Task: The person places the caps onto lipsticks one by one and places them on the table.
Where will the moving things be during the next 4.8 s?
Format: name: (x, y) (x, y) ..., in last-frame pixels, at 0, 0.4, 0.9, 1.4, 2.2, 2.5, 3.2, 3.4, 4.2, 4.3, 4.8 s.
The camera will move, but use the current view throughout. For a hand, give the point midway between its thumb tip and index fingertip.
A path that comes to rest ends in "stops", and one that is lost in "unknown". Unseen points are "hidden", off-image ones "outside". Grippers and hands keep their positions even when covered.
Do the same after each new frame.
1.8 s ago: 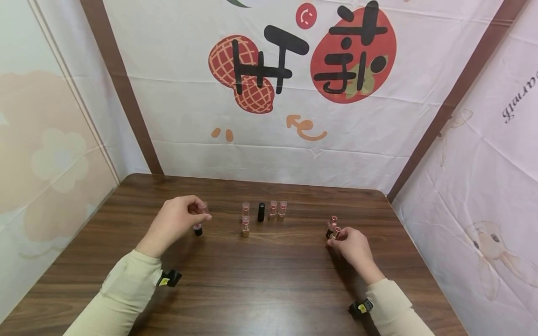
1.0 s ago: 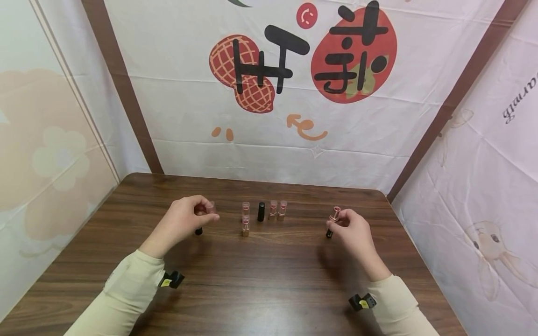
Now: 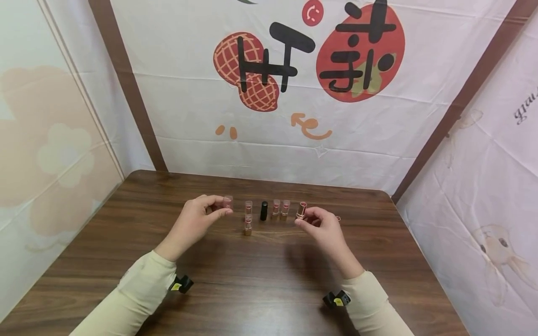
gold lipstick tube: (301, 212) (293, 218) (285, 225) (282, 228) (281, 230) (282, 228) (281, 228) (281, 228) (274, 221) (271, 222) (266, 221)
clear lipstick cap: (228, 203) (235, 211) (243, 205) (268, 204) (282, 217) (284, 219) (284, 221) (283, 221) (275, 214) (273, 214) (267, 214)
left hand: (220, 209) (228, 215) (237, 209) (261, 210) (273, 222) (275, 224) (273, 227) (272, 227) (239, 219) (232, 218) (202, 212)
right hand: (287, 219) (280, 225) (271, 231) (268, 234) (267, 233) (268, 231) (267, 235) (266, 235) (260, 227) (258, 226) (253, 225)

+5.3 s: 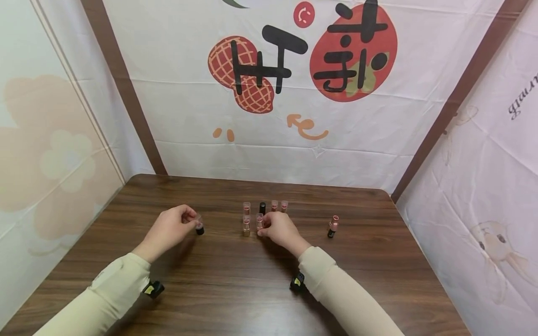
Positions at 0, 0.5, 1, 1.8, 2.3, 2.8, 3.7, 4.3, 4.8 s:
black and pink lipstick tube: (332, 230) (332, 230) (332, 230) (332, 230) (332, 230) (332, 230) (332, 228) (328, 226) (307, 223)
black lipstick cap with pink top: (199, 229) (199, 229) (199, 229) (199, 229) (199, 229) (200, 225) (204, 225) (214, 226) (226, 218)
left hand: (187, 219) (185, 226) (188, 227) (195, 230) (192, 230) (192, 226) (196, 227) (205, 227) (217, 221)
right hand: (248, 230) (249, 231) (255, 225) (292, 225) (313, 221) (327, 224) (320, 232) (314, 229) (294, 227)

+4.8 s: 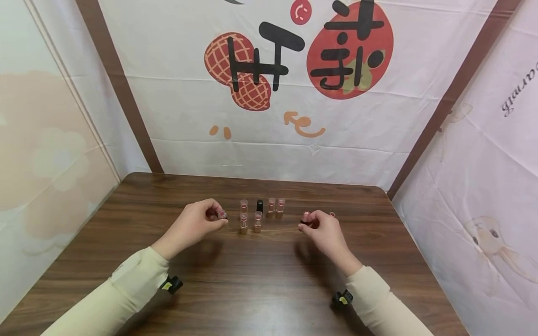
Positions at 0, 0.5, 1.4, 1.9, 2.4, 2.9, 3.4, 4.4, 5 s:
black and pink lipstick tube: (304, 220) (280, 221) (265, 224) (264, 221) (265, 220) (267, 221) (270, 214) (270, 221) (272, 224)
black lipstick cap with pink top: (223, 216) (240, 205) (263, 208) (262, 209) (264, 209) (266, 211) (272, 205) (271, 213) (272, 217)
left hand: (214, 219) (231, 208) (254, 212) (254, 213) (256, 213) (258, 214) (251, 215) (218, 227) (197, 210)
right hand: (291, 225) (267, 226) (251, 228) (250, 224) (252, 223) (254, 223) (259, 216) (260, 221) (262, 225)

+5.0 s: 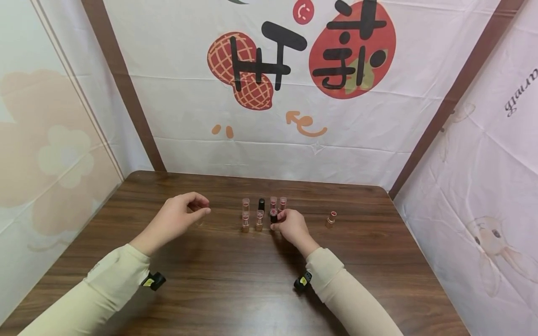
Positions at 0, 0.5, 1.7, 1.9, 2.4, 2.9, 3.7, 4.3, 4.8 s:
gold lipstick tube: (332, 217) (332, 217) (332, 217) (332, 217) (332, 217) (332, 217) (332, 218) (330, 217) (321, 215)
clear lipstick cap: (198, 217) (198, 217) (198, 217) (198, 217) (198, 217) (198, 213) (209, 205) (219, 200) (233, 198)
left hand: (199, 208) (202, 208) (189, 206) (190, 210) (190, 215) (190, 216) (203, 208) (214, 203) (226, 202)
right hand: (263, 224) (263, 225) (307, 217) (314, 215) (328, 212) (326, 216) (318, 223) (317, 220) (307, 219)

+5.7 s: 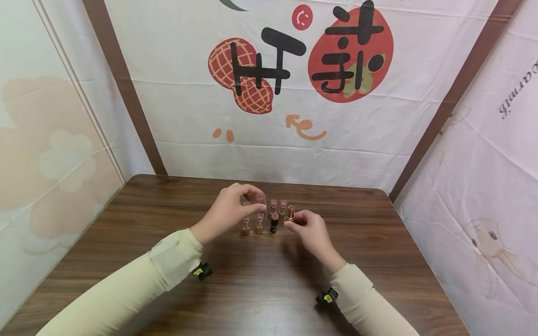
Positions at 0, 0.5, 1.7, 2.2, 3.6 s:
gold lipstick tube: (290, 215) (276, 217) (273, 213) (274, 215) (290, 213)
clear lipstick cap: (261, 200) (272, 199) (273, 200) (273, 202) (292, 205)
left hand: (254, 203) (265, 203) (263, 203) (265, 207) (241, 218)
right hand: (277, 220) (262, 223) (258, 215) (258, 215) (277, 217)

